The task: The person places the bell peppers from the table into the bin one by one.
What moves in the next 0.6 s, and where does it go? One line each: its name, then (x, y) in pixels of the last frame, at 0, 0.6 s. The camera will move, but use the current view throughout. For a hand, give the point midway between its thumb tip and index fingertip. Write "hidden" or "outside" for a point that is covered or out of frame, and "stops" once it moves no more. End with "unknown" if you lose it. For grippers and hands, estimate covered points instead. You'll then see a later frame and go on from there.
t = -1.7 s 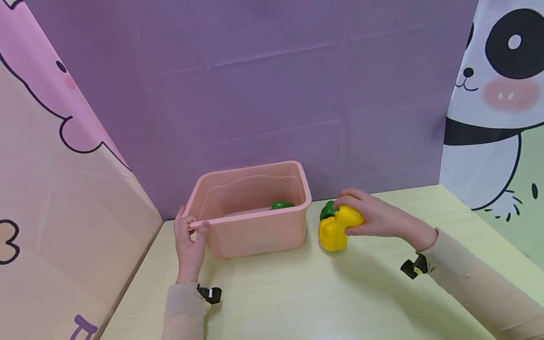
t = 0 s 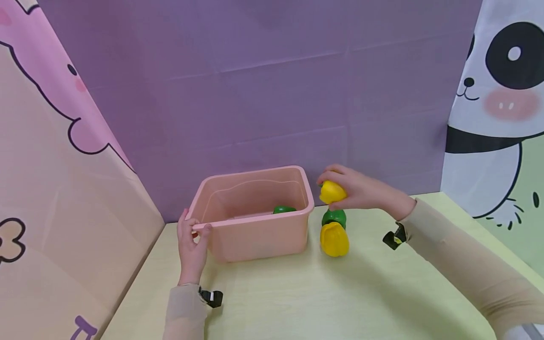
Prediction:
yellow bell pepper: (333, 193) (320, 183)
right hand: (315, 196) (303, 187)

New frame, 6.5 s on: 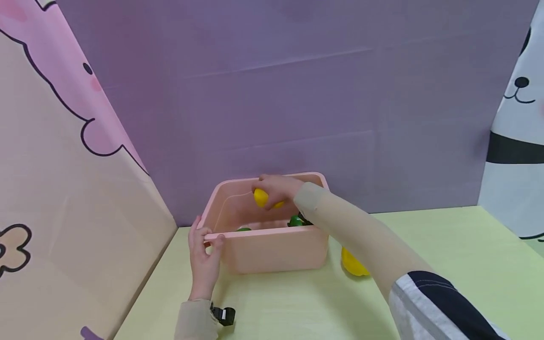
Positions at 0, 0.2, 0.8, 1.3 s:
yellow bell pepper: (265, 198) (265, 198) (266, 200) (275, 217)

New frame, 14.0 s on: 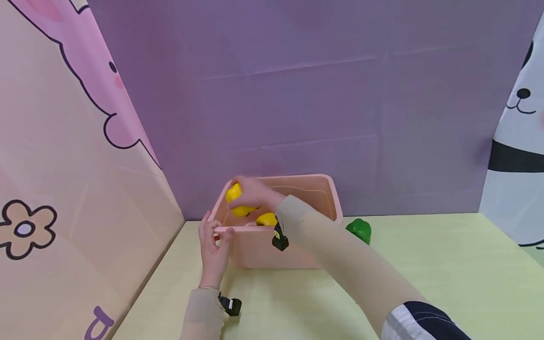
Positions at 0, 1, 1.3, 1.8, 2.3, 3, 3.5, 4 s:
yellow bell pepper: (240, 199) (233, 215) (232, 217) (231, 221) (235, 220) (235, 220) (238, 217) (242, 212)
right hand: (223, 197) (219, 219) (221, 220) (227, 220) (229, 220) (230, 222) (234, 210) (238, 216)

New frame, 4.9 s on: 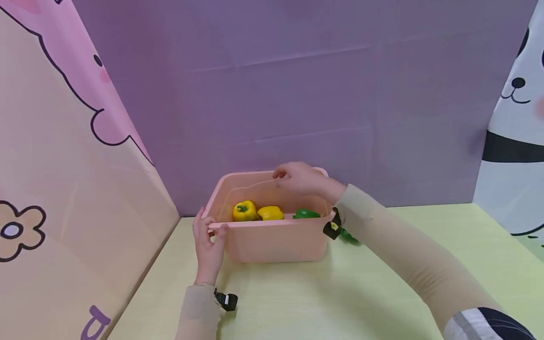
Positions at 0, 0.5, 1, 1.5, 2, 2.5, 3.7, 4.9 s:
green bell pepper: (350, 236) (350, 236) (352, 227) (348, 227) (348, 230) (353, 232) (364, 209) (372, 186)
right hand: (267, 183) (328, 193) (332, 223) (331, 228) (333, 228) (337, 231) (345, 208) (353, 186)

